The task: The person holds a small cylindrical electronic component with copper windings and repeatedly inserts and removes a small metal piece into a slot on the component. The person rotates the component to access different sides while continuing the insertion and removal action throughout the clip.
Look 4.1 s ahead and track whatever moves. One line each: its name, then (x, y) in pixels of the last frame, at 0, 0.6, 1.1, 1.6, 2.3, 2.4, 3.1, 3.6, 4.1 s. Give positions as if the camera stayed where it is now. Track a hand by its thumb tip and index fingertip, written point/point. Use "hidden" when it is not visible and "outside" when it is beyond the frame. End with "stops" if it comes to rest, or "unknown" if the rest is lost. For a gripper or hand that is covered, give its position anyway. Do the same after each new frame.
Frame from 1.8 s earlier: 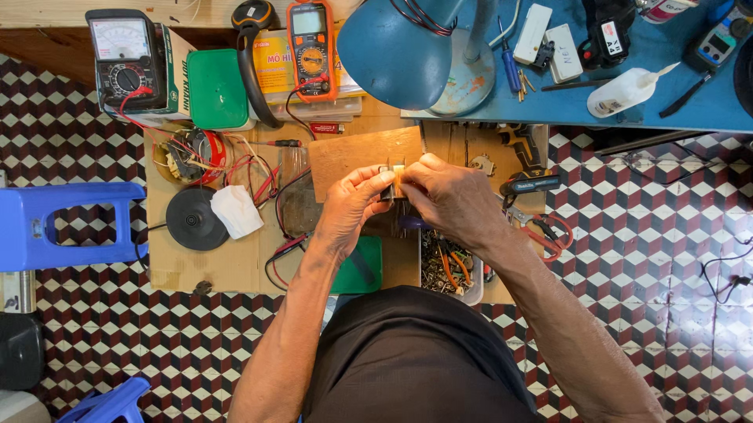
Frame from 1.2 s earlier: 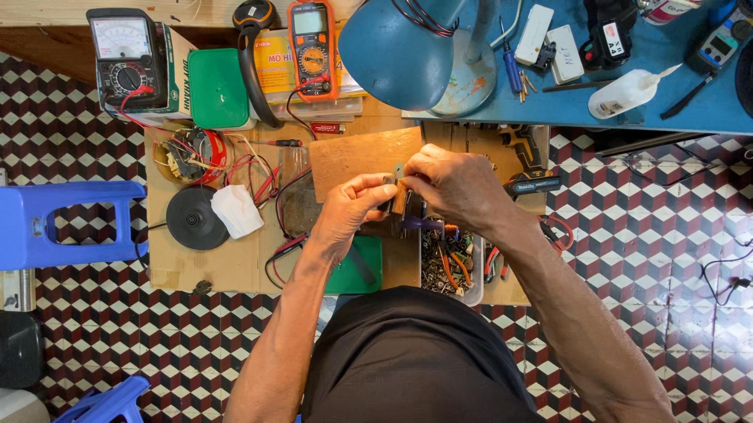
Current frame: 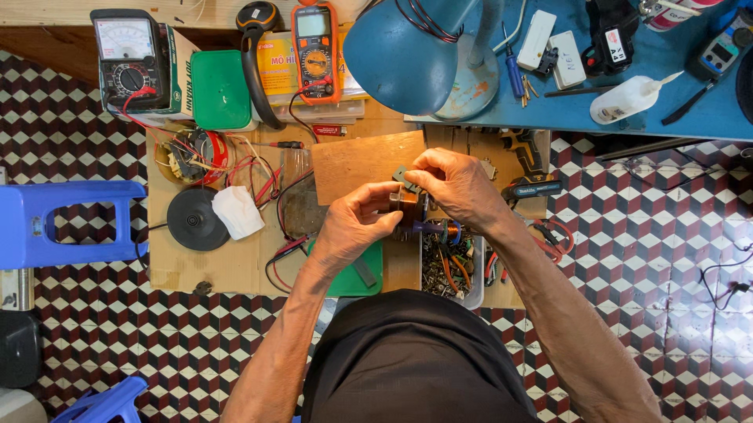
small bobbin with copper windings: (407, 203) (409, 203) (391, 177) stops
left hand: (399, 216)/(400, 186) (401, 221)/(399, 190) (370, 176)/(381, 169) (370, 177)/(377, 175) (379, 177)/(382, 167) (379, 176)/(382, 166) stops
right hand: (411, 176)/(415, 175) (411, 177)/(414, 179) (409, 189)/(406, 194) (415, 192)/(421, 187) (412, 196)/(416, 174) (412, 195)/(416, 175) (411, 198)/(419, 173) (411, 197)/(415, 193) (415, 192)/(419, 191)

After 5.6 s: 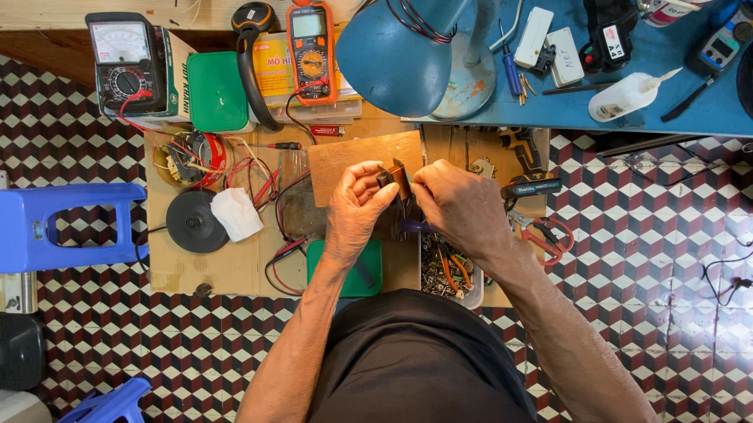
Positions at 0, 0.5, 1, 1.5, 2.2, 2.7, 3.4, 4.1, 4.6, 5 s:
small bobbin with copper windings: (397, 181) (397, 199) (399, 200) (410, 206) (411, 207) (390, 175) (393, 177) (393, 175) (397, 181) (402, 201)
left hand: (392, 189)/(380, 165) (396, 207)/(393, 182) (396, 209)/(394, 181) (399, 221)/(401, 189) (401, 222)/(404, 188) (368, 172)/(377, 165) (372, 176)/(379, 167) (381, 177)/(375, 161) (391, 185)/(382, 164) (397, 203)/(396, 180)
right hand: (413, 187)/(421, 185) (406, 181)/(416, 176) (406, 179)/(415, 174) (411, 177)/(417, 178) (412, 180)/(416, 185) (410, 201)/(410, 200) (410, 198)/(412, 199) (413, 202)/(414, 201) (418, 185)/(423, 183) (412, 181)/(422, 176)

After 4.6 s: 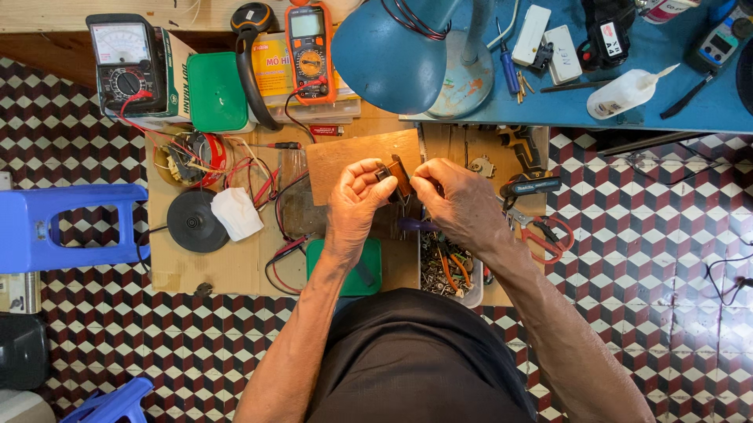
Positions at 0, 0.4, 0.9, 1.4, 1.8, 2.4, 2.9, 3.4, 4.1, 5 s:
small bobbin with copper windings: (395, 180) (400, 200) (400, 200) (408, 206) (405, 208) (405, 214) (400, 213) (376, 203) (361, 199) (370, 191)
left hand: (388, 183)/(380, 162) (395, 202)/(394, 178) (394, 205)/(394, 181) (394, 223)/(398, 190) (393, 226)/(395, 191) (395, 231)/(398, 195) (381, 213)/(392, 186) (356, 187)/(379, 171) (341, 190)/(360, 178) (363, 181)/(377, 162)
right hand: (415, 183)/(421, 181) (409, 179)/(419, 174) (402, 176)/(412, 170) (408, 180)/(412, 180) (407, 184)/(408, 189) (406, 189)/(405, 194) (414, 200)/(402, 193) (397, 194)/(387, 180) (385, 206)/(375, 191) (390, 196)/(383, 183)

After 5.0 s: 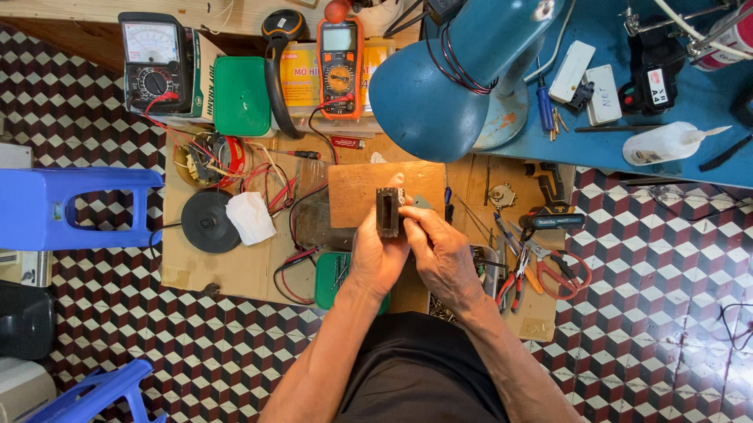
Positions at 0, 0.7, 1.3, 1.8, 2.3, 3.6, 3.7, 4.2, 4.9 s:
small bobbin with copper windings: (388, 213) (397, 187) (408, 188) (395, 183) (399, 183) (405, 190) stops
left hand: (382, 199)/(398, 181) (374, 171)/(389, 165) (385, 173)/(398, 172) (375, 173)/(384, 168) (378, 176)/(390, 173) (382, 180)/(393, 175) stops
right hand: (409, 224)/(403, 209) (413, 208)/(408, 218) (433, 196)/(420, 203) (417, 204)/(421, 203) (417, 199)/(427, 181) (421, 203)/(430, 189) (421, 204)/(430, 188) (422, 203)/(431, 187) (425, 215)/(428, 214)

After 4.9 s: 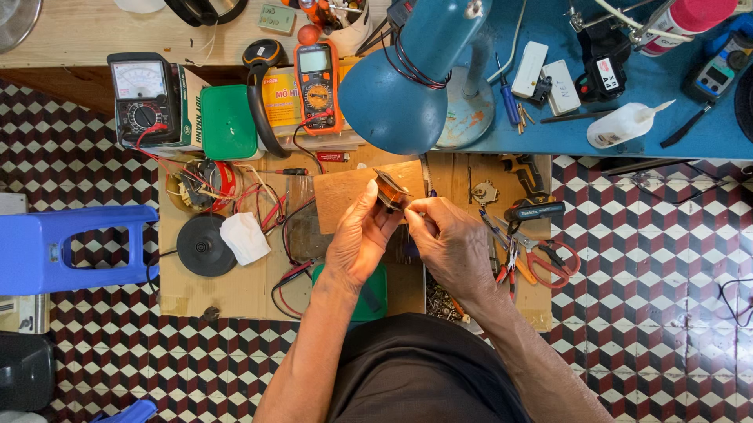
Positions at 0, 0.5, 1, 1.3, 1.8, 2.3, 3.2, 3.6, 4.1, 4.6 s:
small bobbin with copper windings: (392, 192) (394, 194) (395, 198) (397, 206) (397, 212) (394, 214) (393, 216) (394, 215) (398, 228) (396, 226)
left hand: (369, 186)/(382, 184) (371, 188)/(379, 180) (396, 204)/(386, 181) (390, 206)/(387, 183) (389, 203)/(390, 190) (379, 200)/(389, 203) (379, 203)/(390, 203) (376, 201)/(387, 203) (381, 212)/(398, 206) (383, 215)/(392, 199)
right hand: (411, 216)/(415, 215) (415, 211)/(421, 208) (409, 216)/(414, 211) (416, 212)/(422, 206) (405, 226)/(414, 219) (398, 197)/(402, 188) (393, 204)/(397, 193) (397, 200)/(403, 193) stops

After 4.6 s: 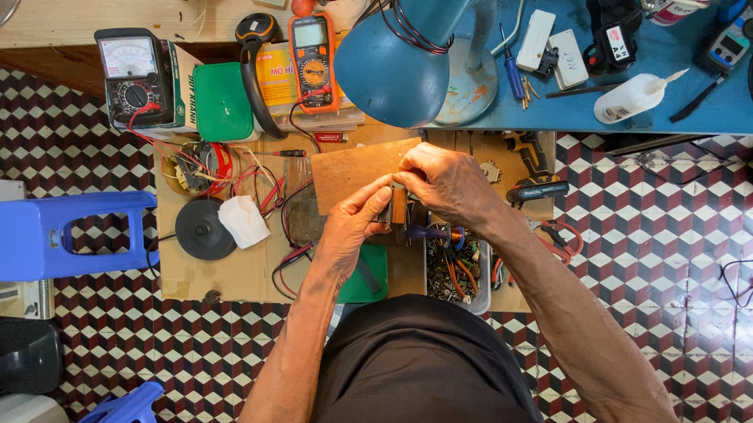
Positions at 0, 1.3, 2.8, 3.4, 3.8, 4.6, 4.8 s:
small bobbin with copper windings: (397, 206) (400, 207) (380, 183) (385, 177) (379, 162) (391, 152) (391, 152)
left hand: (383, 194)/(392, 179) (391, 225)/(385, 180) (362, 182)/(368, 175) (367, 176)/(376, 172) (365, 162)/(374, 158) (369, 149)/(381, 139) (370, 148)/(385, 142)
right hand: (398, 178)/(406, 172) (399, 184)/(403, 186) (397, 194)/(401, 170) (399, 179)/(400, 165) (391, 170)/(392, 148) (403, 158)/(405, 169) (404, 156)/(410, 168)

